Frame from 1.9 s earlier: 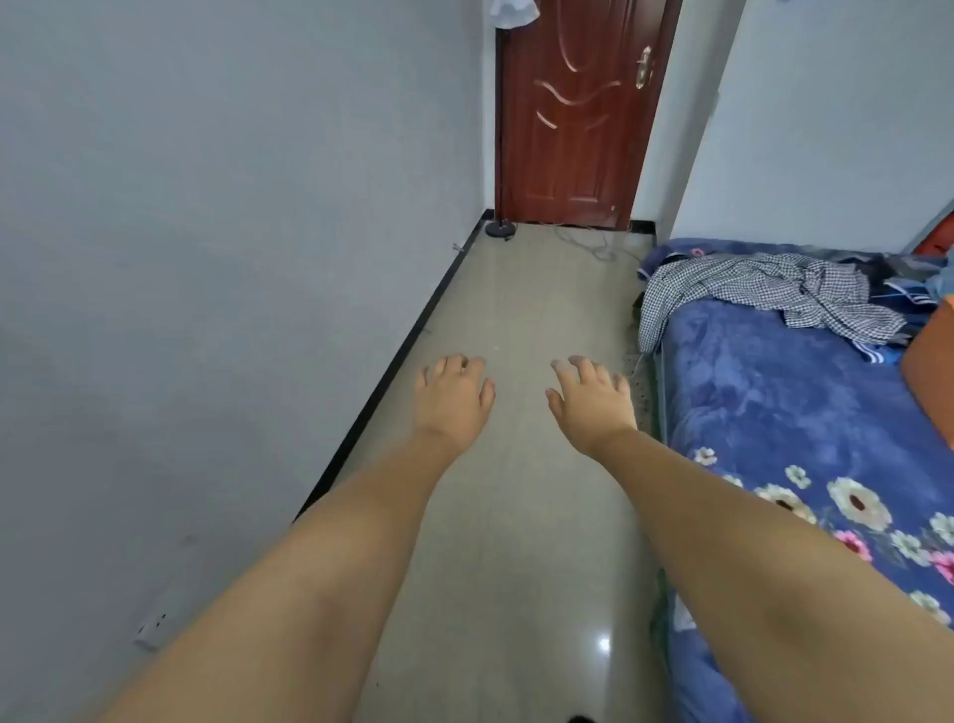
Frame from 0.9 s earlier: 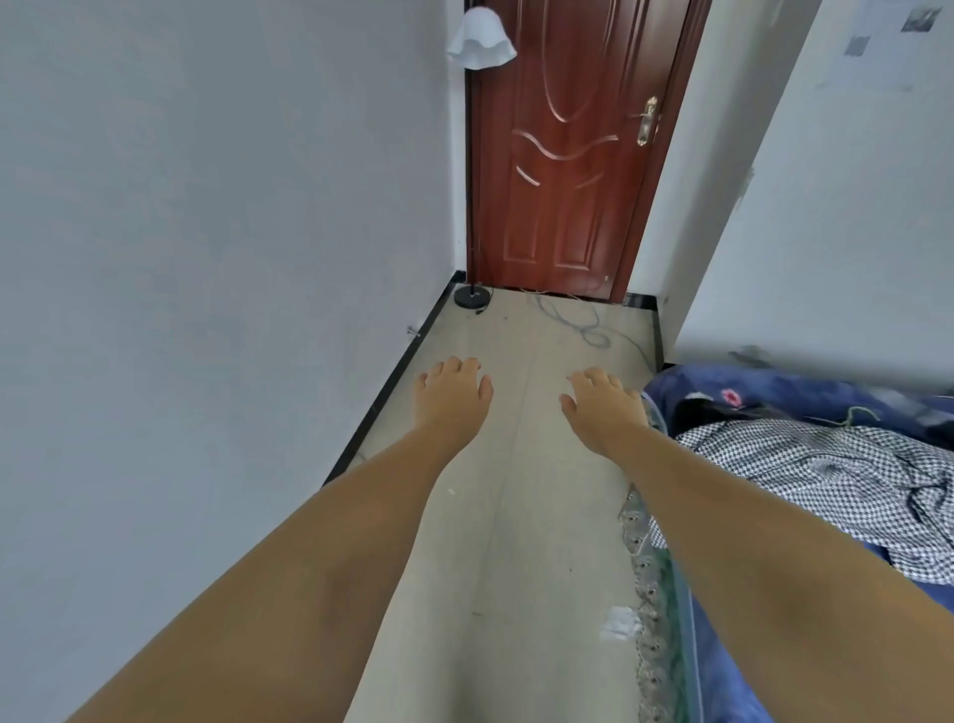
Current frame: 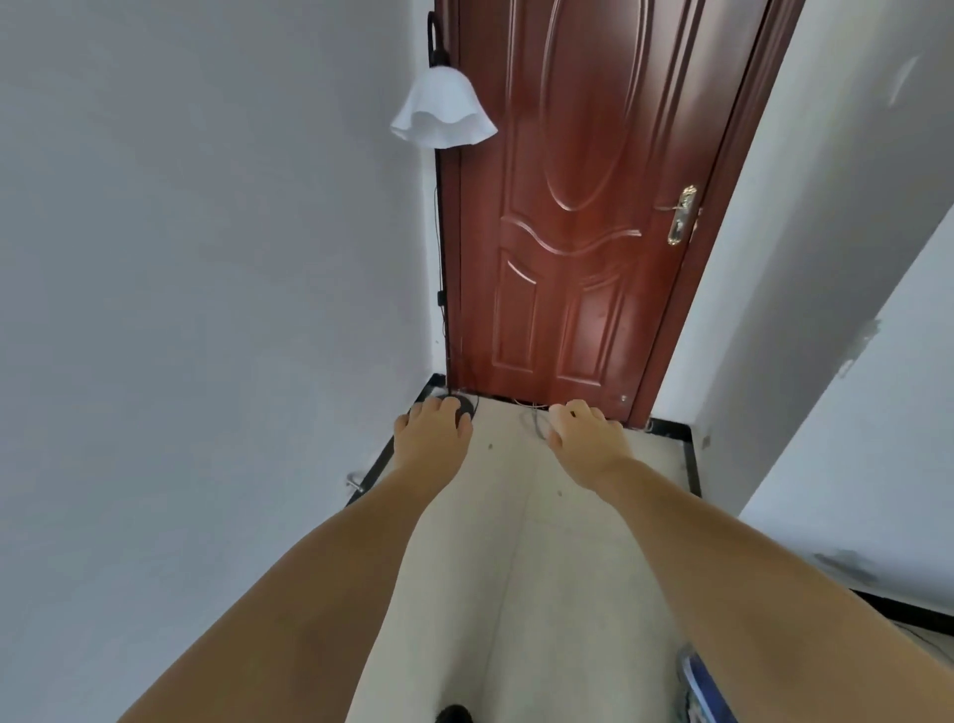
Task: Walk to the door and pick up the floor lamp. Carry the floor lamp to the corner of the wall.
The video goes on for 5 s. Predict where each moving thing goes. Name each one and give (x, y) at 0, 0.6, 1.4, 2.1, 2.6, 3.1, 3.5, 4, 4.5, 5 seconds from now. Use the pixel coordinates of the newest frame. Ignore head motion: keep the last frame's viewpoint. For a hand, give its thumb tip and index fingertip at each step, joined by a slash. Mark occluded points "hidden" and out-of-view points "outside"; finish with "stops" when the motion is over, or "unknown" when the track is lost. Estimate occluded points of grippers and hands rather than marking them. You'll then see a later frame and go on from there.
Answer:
black floor lamp with white shade: (441, 253) (441, 253) (441, 253) (434, 290) (435, 289) (425, 296) (414, 252) (385, 259) (288, 401) hidden
black lamp power cord with plug: hidden (456, 322) (456, 322) (456, 322) (453, 308) (451, 293) (451, 247) (447, 255) (401, 377) outside
left hand: (461, 415)/(454, 408) (504, 287)/(500, 290) (469, 274)/(466, 282) (442, 312)/(446, 314) (443, 308)/(444, 310) (436, 307)/(439, 309) (425, 267)/(433, 263) (396, 269)/(419, 260) (314, 407)/(350, 383) outside
right hand: (553, 429)/(556, 416) (558, 297)/(561, 295) (502, 273)/(502, 275) (467, 354)/(463, 344) (452, 346)/(454, 344) (440, 343)/(445, 341) (434, 308)/(439, 306) (417, 325)/(416, 330) (363, 469)/(365, 470) outside

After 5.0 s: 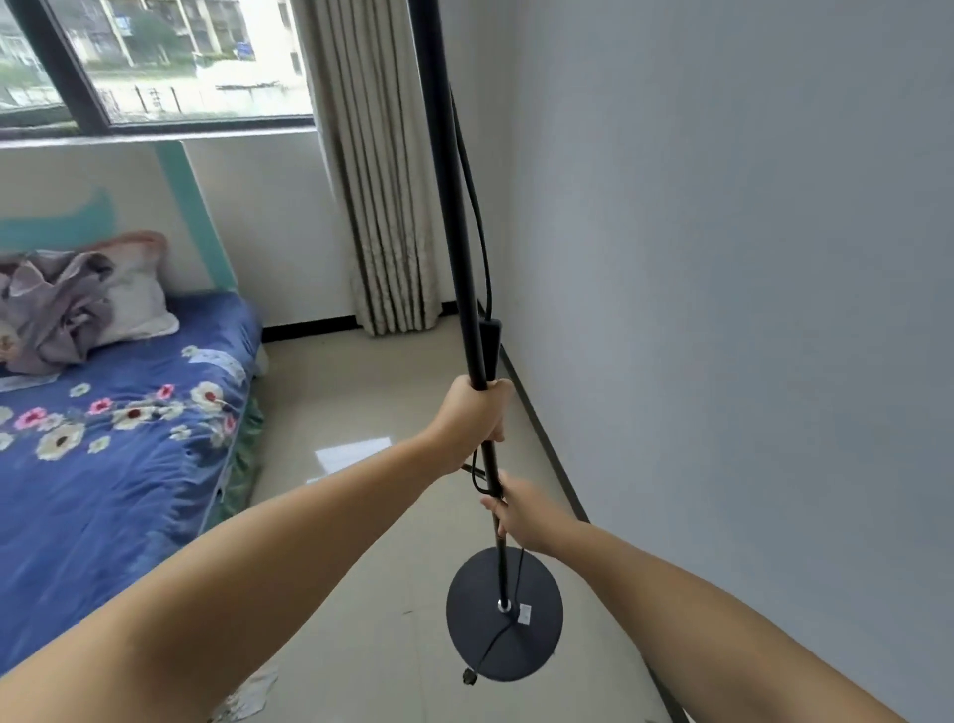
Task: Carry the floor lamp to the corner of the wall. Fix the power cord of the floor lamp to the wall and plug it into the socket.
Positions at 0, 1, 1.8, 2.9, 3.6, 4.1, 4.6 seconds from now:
black floor lamp with white shade: (473, 343) (396, 159) (440, 179) (454, 228) (453, 262) stops
black lamp power cord with plug: (479, 483) (405, 220) (432, 216) (466, 268) (493, 256) (499, 257) (502, 265)
left hand: (503, 395)/(491, 407) (411, 180)/(404, 175) (442, 188)/(439, 189) (456, 240)/(453, 238) (483, 260)/(484, 262) (497, 254)/(494, 258) (500, 259)/(498, 262)
right hand: (483, 497)/(492, 503) (410, 236)/(415, 241) (434, 227)/(435, 231) (467, 269)/(468, 274) (497, 265)/(495, 264) (504, 261)/(501, 268) (505, 276)/(501, 278)

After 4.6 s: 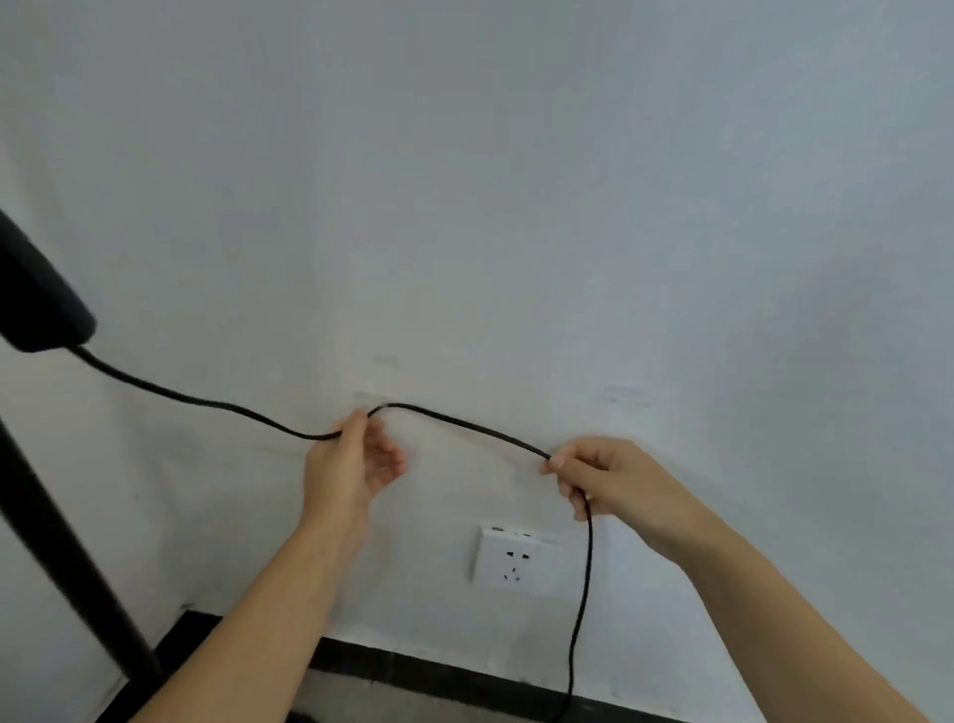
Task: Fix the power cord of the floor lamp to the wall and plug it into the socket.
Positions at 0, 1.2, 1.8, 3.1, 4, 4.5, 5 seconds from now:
black lamp power cord with plug: (462, 423) (536, 390) (563, 380) (562, 365) stops
left hand: (368, 411)/(383, 426) (378, 402)/(404, 415) (373, 401)/(401, 414) (379, 400)/(405, 414) (387, 394)/(404, 421) (391, 392)/(408, 432) (464, 530)/(476, 559)
right hand: (551, 461)/(541, 482) (671, 469)/(650, 500) (678, 552)/(655, 561) (541, 636)/(537, 643) (527, 645)/(525, 645) (523, 642)/(526, 652) (546, 652)/(544, 667)

